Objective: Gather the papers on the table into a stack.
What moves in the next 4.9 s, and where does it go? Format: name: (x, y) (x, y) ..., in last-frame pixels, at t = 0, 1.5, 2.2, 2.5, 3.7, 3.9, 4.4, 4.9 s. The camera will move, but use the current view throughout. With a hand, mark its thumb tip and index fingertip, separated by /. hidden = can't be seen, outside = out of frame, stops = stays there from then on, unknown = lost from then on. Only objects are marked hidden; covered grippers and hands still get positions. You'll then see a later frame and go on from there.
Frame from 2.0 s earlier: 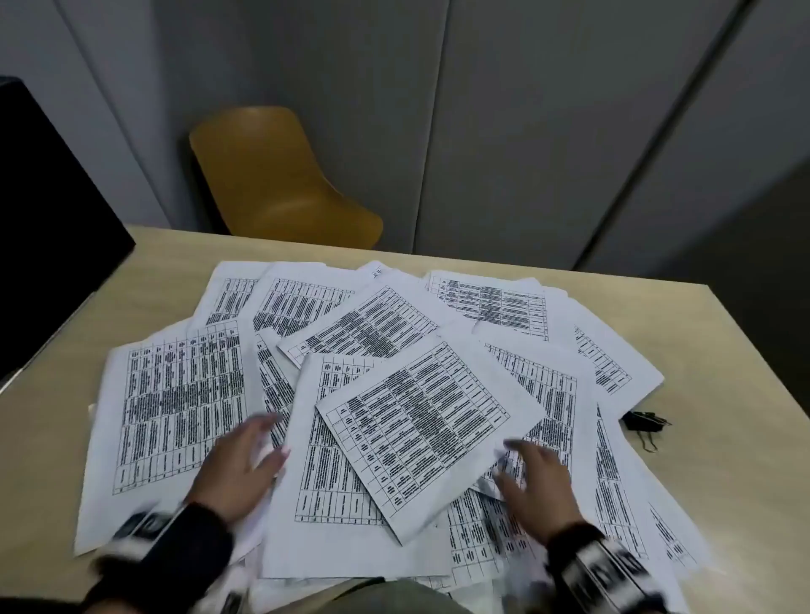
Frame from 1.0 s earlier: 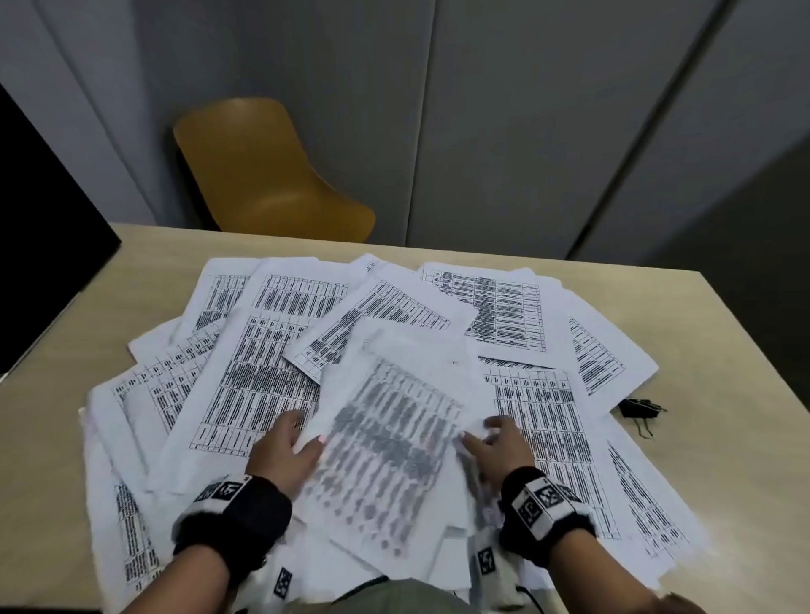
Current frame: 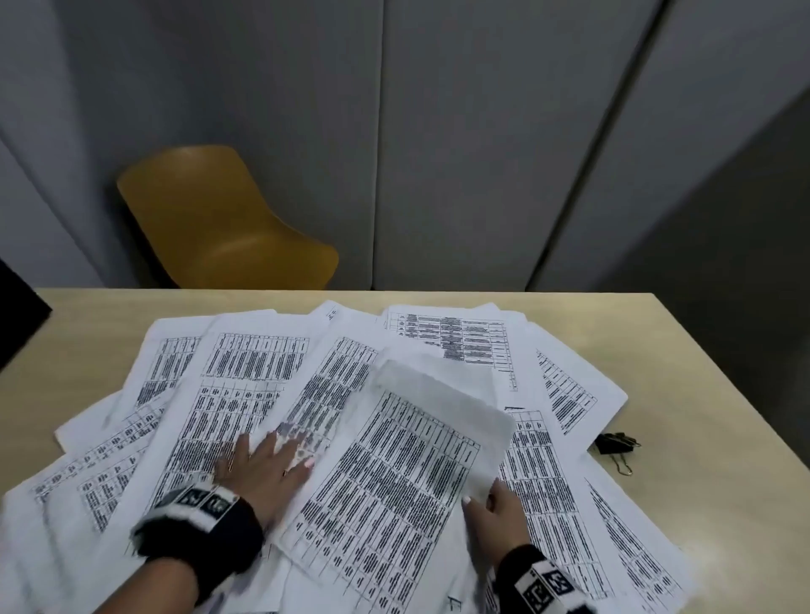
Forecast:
stack of printed papers: (386, 487) (350, 509) (402, 512) (403, 516) (396, 518) (389, 521) (333, 506) (310, 497)
printed paper sheet: (209, 449) (209, 449) (251, 491) (258, 493) (246, 520) (259, 477) hidden hidden
printed paper sheet: (327, 392) (332, 427) hidden hidden hidden hidden hidden hidden
printed paper sheet: (458, 342) (458, 342) (458, 342) (458, 342) (458, 342) (458, 342) (458, 342) (486, 391)
left hand: (305, 467)/(295, 437) (296, 511)/(275, 496) (258, 506)/(210, 477) (228, 540)/(194, 512) (243, 530)/(246, 512) (294, 511)/(296, 505) (259, 534)/(246, 521) (231, 537)/(230, 524)
right hand: (466, 500)/(461, 482) (467, 538)/(477, 511) (468, 517)/(473, 508) (471, 518)/(472, 504) (469, 529)/(469, 518) (452, 534)/(457, 519) (481, 428)/(485, 404) (468, 478)/(478, 476)

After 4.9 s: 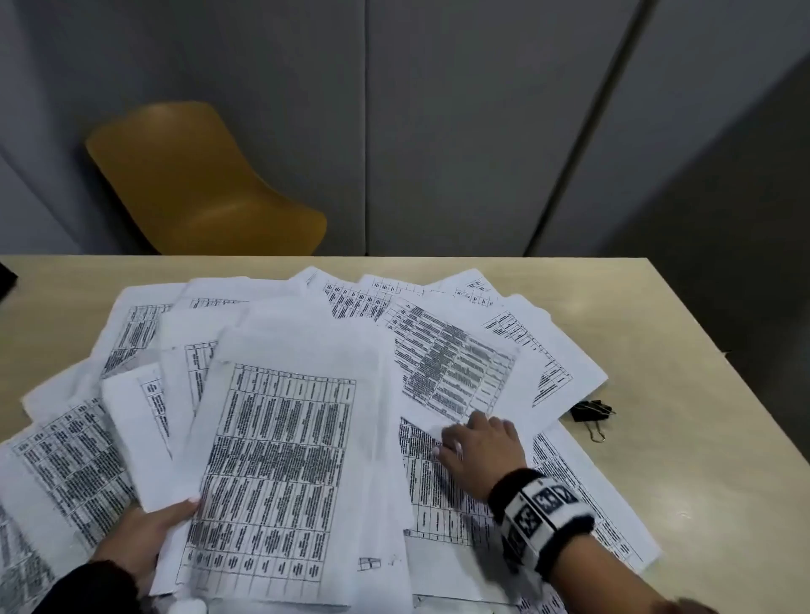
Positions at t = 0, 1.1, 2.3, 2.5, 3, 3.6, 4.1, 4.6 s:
stack of printed papers: (278, 462) (338, 466) (327, 467) (327, 467) (331, 468) (332, 466) (328, 493) (351, 473)
printed paper sheet: (449, 358) (458, 423) hidden hidden hidden hidden hidden hidden
bunch of printed sheets: (544, 361) (544, 361) (512, 400) (491, 430) (503, 377) (552, 265) (532, 320) (392, 431)
left hand: (197, 501)/(198, 488) (275, 494)/(270, 478) (260, 509)/(259, 494) (260, 509)/(260, 492) (262, 512)/(263, 493) (267, 505)/(260, 489) (264, 509)/(262, 494) (273, 513)/(265, 492)
right hand: (435, 445)/(448, 443) (438, 500)/(429, 494) (555, 452)/(540, 444) (509, 463)/(522, 458) (556, 438)/(554, 438) (570, 359)/(565, 362) (534, 379)/(534, 408) (460, 460)/(471, 444)

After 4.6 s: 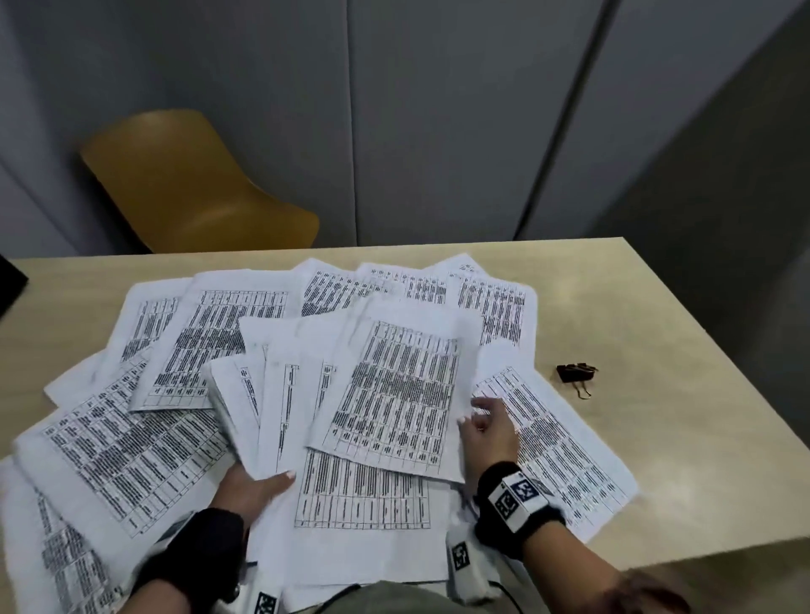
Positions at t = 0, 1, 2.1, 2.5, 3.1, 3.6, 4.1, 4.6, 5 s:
stack of printed papers: (361, 437) (341, 426) (340, 425) (344, 428) (343, 428) (344, 428) (331, 448) (367, 445) (352, 457)
bunch of printed sheets: (557, 443) (510, 412) (484, 389) (483, 360) (493, 392) (562, 333) (500, 318) (407, 408) hidden
left hand: (291, 477)/(282, 462) (282, 471)/(267, 459) (281, 474)/(273, 458) (282, 475)/(276, 458) (284, 475)/(274, 458) (285, 475)/(276, 459) (285, 475)/(278, 459) (300, 453)/(282, 450) (282, 473)/(273, 462)
right hand: (460, 418)/(469, 404) (543, 400)/(550, 400) (481, 385)/(499, 380) (469, 384)/(481, 382) (470, 437)/(485, 422) (577, 369)/(585, 368) (513, 352)/(524, 352) (463, 401)/(466, 412) (456, 382)/(455, 383)

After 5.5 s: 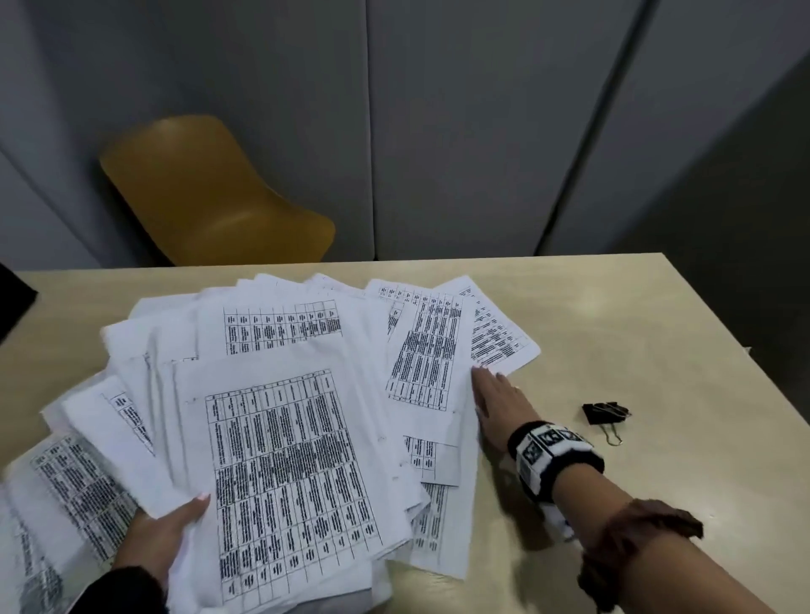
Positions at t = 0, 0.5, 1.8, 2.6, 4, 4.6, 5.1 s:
stack of printed papers: (285, 462) (307, 475) (318, 485) (327, 487) (343, 457) (373, 447) (401, 424)
bunch of printed sheets: (430, 352) (435, 358) (445, 369) (540, 406) (291, 454) hidden hidden
bunch of printed sheets: (82, 500) (82, 500) (82, 500) (82, 500) (82, 500) (82, 500) (177, 503)
left hand: (224, 484)/(206, 492) (235, 501)/(229, 498) (240, 506)/(236, 495) (247, 512)/(240, 503) (264, 505)/(256, 491) (272, 493)/(277, 473) (236, 531)/(203, 483)
right hand: (482, 404)/(474, 368) (468, 391)/(526, 382) (488, 406)/(488, 414) (622, 373)/(608, 364) (406, 436)/(420, 452) (433, 459)/(449, 454) (449, 448)/(461, 455)

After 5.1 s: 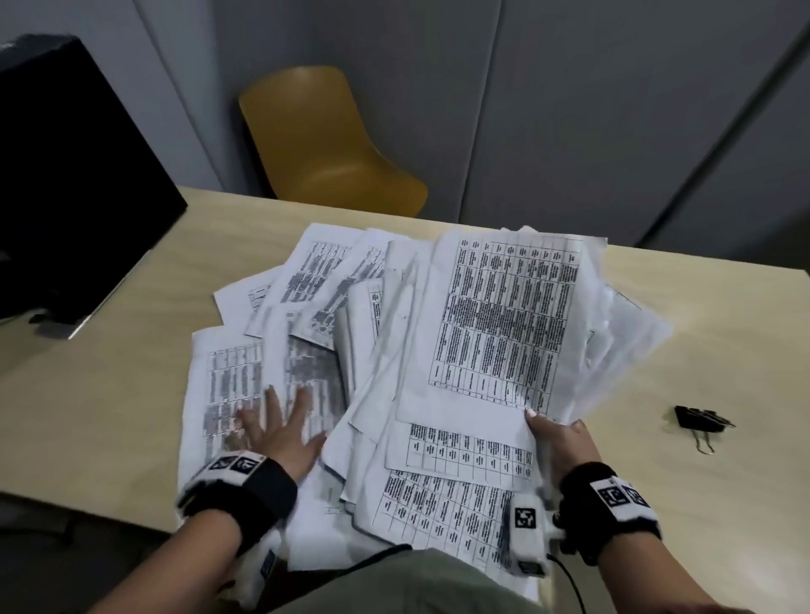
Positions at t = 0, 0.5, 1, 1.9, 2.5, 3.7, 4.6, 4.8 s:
stack of printed papers: (481, 380) (469, 388) (465, 390) (467, 396) (462, 393) (466, 385) stops
bunch of printed sheets: (304, 386) (288, 388) (298, 393) (269, 398) (221, 340) (469, 363) hidden hidden
bunch of printed sheets: hidden hidden hidden hidden hidden (271, 292) (280, 375) (280, 378)
left hand: (326, 431)/(304, 387) (330, 423)/(292, 386) (325, 417)/(276, 395) (213, 419)/(216, 401) (136, 358)/(143, 336) (298, 368)/(272, 335) (275, 394)/(229, 369) (269, 398)/(226, 383)

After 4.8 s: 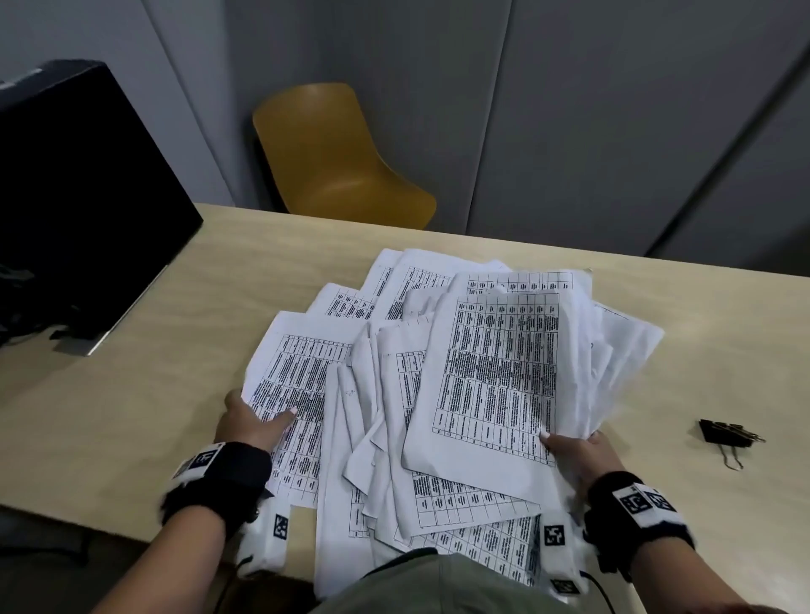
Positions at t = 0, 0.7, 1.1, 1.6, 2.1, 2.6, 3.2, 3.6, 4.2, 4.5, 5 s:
stack of printed papers: (483, 399) (486, 396) (485, 395) (481, 398) (490, 391) (508, 385) (506, 396) (506, 400) (509, 392) (504, 400) (492, 396)
bunch of printed sheets: (297, 392) (288, 421) (323, 413) (321, 405) (244, 283) (437, 395) (487, 396) hidden hidden hidden hidden
printed paper sheet: (344, 304) (344, 304) (344, 304) (344, 304) (344, 304) (344, 304) (330, 342) (377, 312) (366, 324) (359, 343) (357, 278)
left hand: (288, 413)/(245, 398) (297, 478)/(301, 465) (346, 492)/(329, 468) (328, 489)/(320, 470) (182, 350)/(174, 312) (383, 406)/(368, 383) (338, 373)/(286, 348) (353, 309)/(334, 340) (349, 372)/(346, 358) (356, 361)/(346, 365) (302, 314)/(306, 297)
right hand: (542, 438)/(551, 439) (543, 432)/(555, 432) (538, 435)/(553, 435) (540, 434)/(554, 430) (537, 436)/(550, 434) (538, 426)/(544, 427) (550, 437)/(555, 443) (562, 434)/(567, 436) (563, 432)/(572, 425) (562, 429)/(572, 418) (558, 436)/(563, 427)

